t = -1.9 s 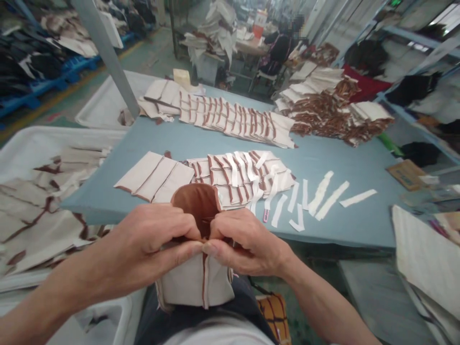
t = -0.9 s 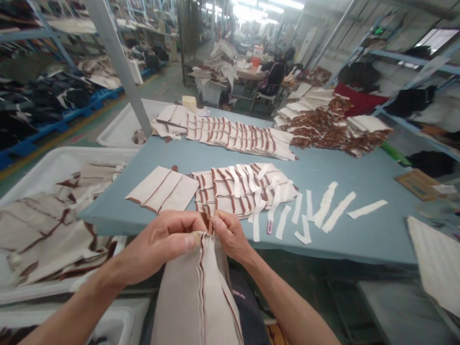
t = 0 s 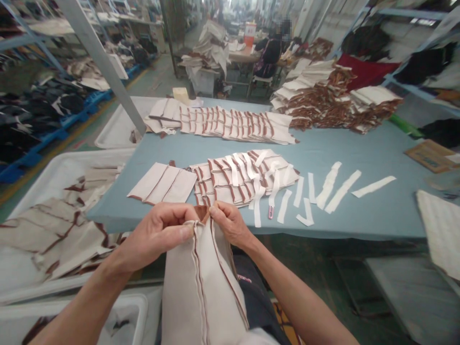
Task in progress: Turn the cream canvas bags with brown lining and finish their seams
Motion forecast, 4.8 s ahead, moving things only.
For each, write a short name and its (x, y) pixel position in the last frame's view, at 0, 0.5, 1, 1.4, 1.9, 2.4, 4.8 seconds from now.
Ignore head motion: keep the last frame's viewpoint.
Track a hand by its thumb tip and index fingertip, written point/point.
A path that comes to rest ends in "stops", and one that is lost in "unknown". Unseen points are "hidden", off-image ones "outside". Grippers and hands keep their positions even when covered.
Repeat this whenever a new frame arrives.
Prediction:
cream canvas bag with brown lining: (201, 283) (202, 268) (194, 263) (192, 260) (199, 258) (206, 256) (208, 228)
left hand: (200, 228)/(184, 239) (202, 215)/(190, 234) (192, 217)/(187, 236) (196, 216)/(182, 232) (194, 211)/(179, 232) (195, 195)/(184, 216) unknown
right hand: (206, 206)/(217, 222) (206, 215)/(210, 213) (199, 218)/(205, 223) (197, 213)/(199, 219) (197, 211)/(201, 219) (193, 209)/(205, 208) (195, 223)/(212, 220)

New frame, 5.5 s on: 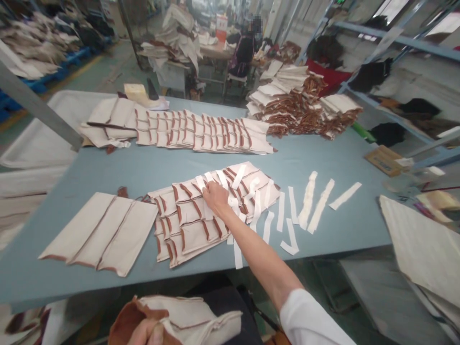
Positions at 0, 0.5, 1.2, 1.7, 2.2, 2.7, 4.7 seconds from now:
cream canvas bag with brown lining: hidden hidden (140, 342) outside outside outside outside
white fabric strip: (202, 184) (202, 193) (184, 242) (159, 337) outside outside outside
right hand: (201, 192)/(207, 188) (196, 195)/(202, 189) (186, 224)/(196, 232) outside outside unknown

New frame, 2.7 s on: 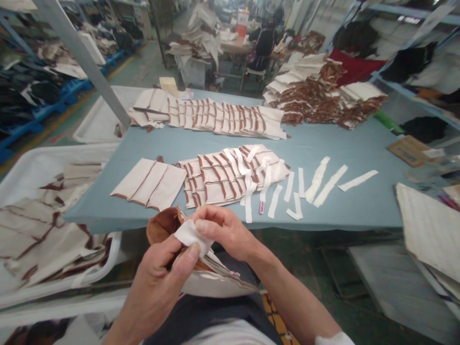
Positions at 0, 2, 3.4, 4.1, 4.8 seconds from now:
cream canvas bag with brown lining: (201, 268) (194, 256) (169, 236) (172, 242) (175, 243)
white fabric strip: (193, 237) (200, 208) (177, 208) (177, 215) (179, 216)
left hand: (198, 244)/(204, 257) (190, 240)/(184, 246) unknown
right hand: (186, 224)/(189, 230) (203, 213)/(202, 226) (173, 217)/(191, 228) (169, 221)/(188, 231) (170, 224)/(187, 233)

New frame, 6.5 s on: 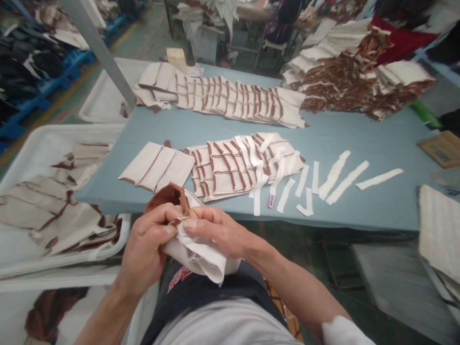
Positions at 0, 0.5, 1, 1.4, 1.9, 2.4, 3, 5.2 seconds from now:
cream canvas bag with brown lining: (188, 240) (195, 246) (189, 247) (193, 240) (212, 259) (224, 279) (227, 287) (213, 274)
white fabric strip: (201, 249) (204, 248) (204, 239) (208, 236) (216, 251) (213, 282) (216, 288) (208, 288)
left hand: (180, 226)/(176, 235) (193, 216)/(185, 231) (193, 214)/(187, 230) (183, 197)/(178, 212) (218, 232)/(213, 251) (209, 248)/(189, 258) (200, 241)/(207, 254) (171, 236)/(181, 246)
right hand: (172, 226)/(196, 234) (178, 219)/(202, 229) (199, 252)/(216, 269) unknown

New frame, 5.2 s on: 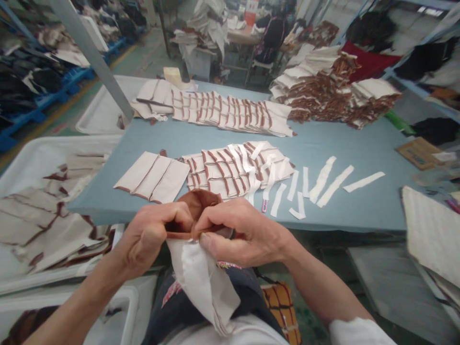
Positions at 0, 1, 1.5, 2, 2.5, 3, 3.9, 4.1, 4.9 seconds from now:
cream canvas bag with brown lining: (203, 264) (200, 286) (187, 276) (185, 277) (227, 249) (180, 247) (97, 179) (86, 170) (86, 170)
white fabric strip: (198, 276) (206, 303) (171, 284) (158, 277) (117, 297) (28, 295) hidden hidden hidden
left hand: (165, 224)/(175, 244) (201, 263)/(173, 293) unknown
right hand: (206, 238)/(202, 249) (195, 293)/(203, 268) (213, 198)/(209, 227) (194, 224)/(219, 228) (205, 224)/(237, 239) (143, 196)/(146, 193) (187, 234)/(191, 245) (190, 236)/(191, 245) (197, 233)/(196, 241)

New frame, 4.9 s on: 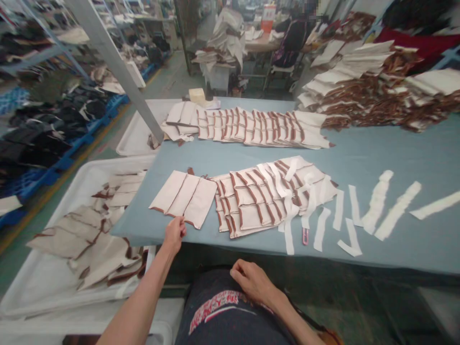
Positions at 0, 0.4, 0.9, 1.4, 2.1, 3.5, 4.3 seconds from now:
cream canvas bag with brown lining: (184, 198) (185, 193) (108, 200) outside outside outside outside
left hand: (189, 214)/(187, 214) (202, 210)/(197, 206) (49, 196)/(44, 194) outside (265, 335)/(274, 338) outside outside
right hand: (234, 271)/(233, 279) (242, 284)/(241, 291) (242, 254)/(244, 244) outside outside outside outside

